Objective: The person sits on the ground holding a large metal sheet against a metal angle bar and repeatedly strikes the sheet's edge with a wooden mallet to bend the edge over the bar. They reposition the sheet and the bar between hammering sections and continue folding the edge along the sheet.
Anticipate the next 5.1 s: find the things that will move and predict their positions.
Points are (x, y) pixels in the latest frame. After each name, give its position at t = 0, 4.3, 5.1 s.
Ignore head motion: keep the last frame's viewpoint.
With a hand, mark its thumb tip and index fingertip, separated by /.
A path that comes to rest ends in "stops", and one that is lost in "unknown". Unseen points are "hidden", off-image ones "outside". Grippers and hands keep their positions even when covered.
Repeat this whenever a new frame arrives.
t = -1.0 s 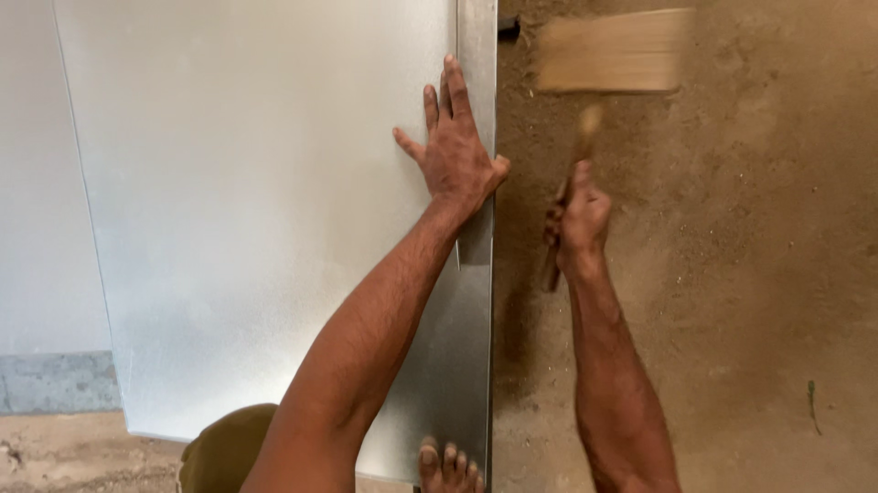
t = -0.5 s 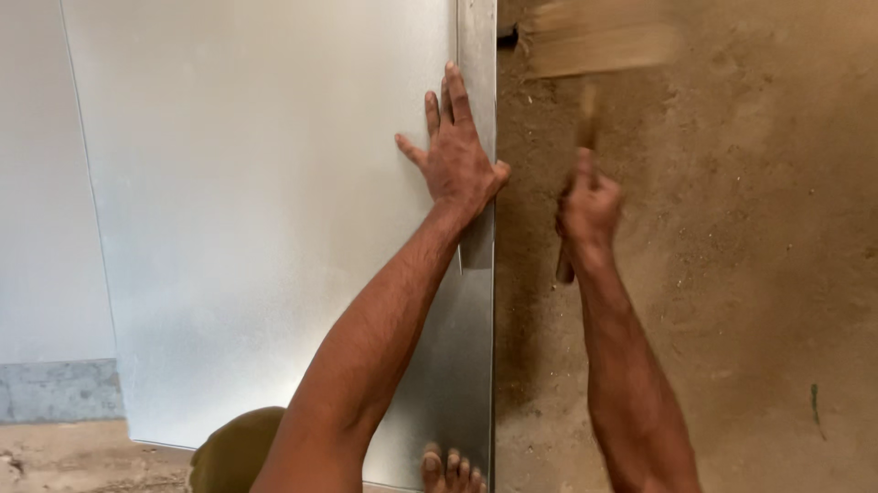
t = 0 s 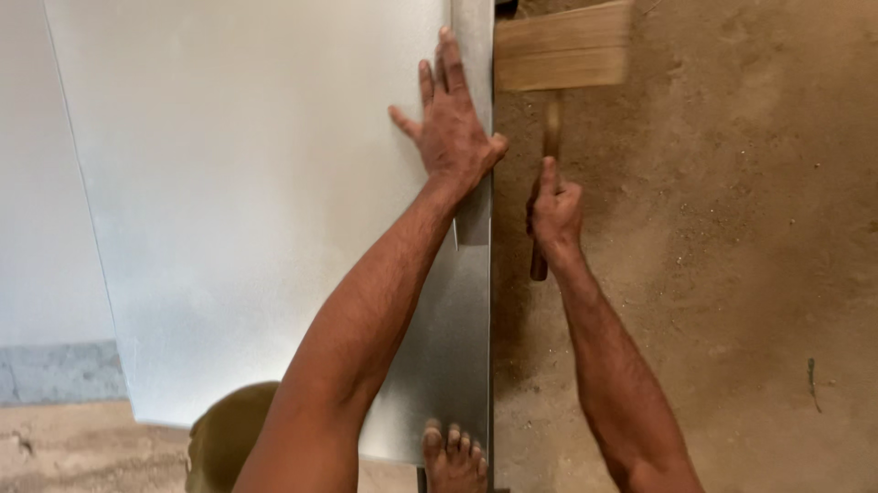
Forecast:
wooden mallet: (556, 79) (766, 226) (738, 1)
right hand: (581, 150)/(560, 192) (591, 241)/(569, 262) (594, 105)/(564, 149)

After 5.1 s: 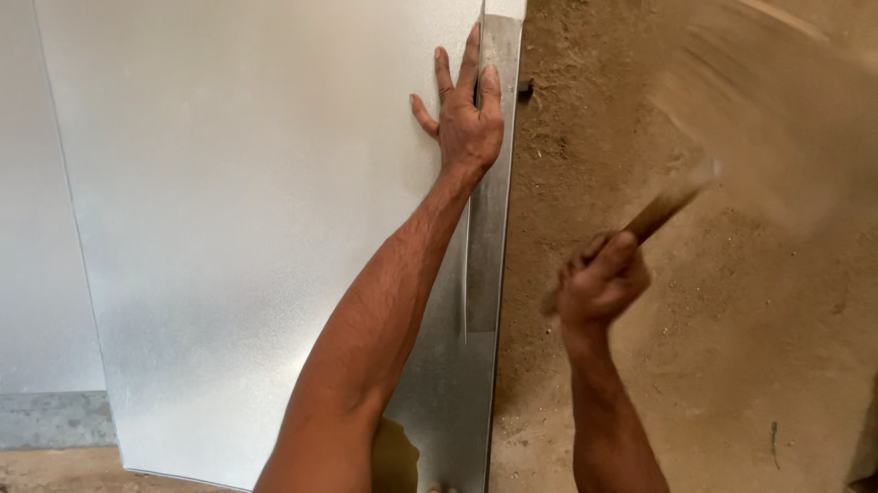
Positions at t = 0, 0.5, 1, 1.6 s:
wooden mallet: (734, 153) (702, 66) (577, 265) (696, 297)
metal angle bar: (491, 178) (493, 182) (492, 176) (448, 44)
left hand: (494, 75)/(477, 31) (495, 71)/(474, 28) (492, 57)/(445, 3) (422, 99)/(417, 8)
right hand: (598, 220)/(567, 249) (614, 179)/(581, 218) (581, 339)/(541, 366) (714, 368)/(718, 359)

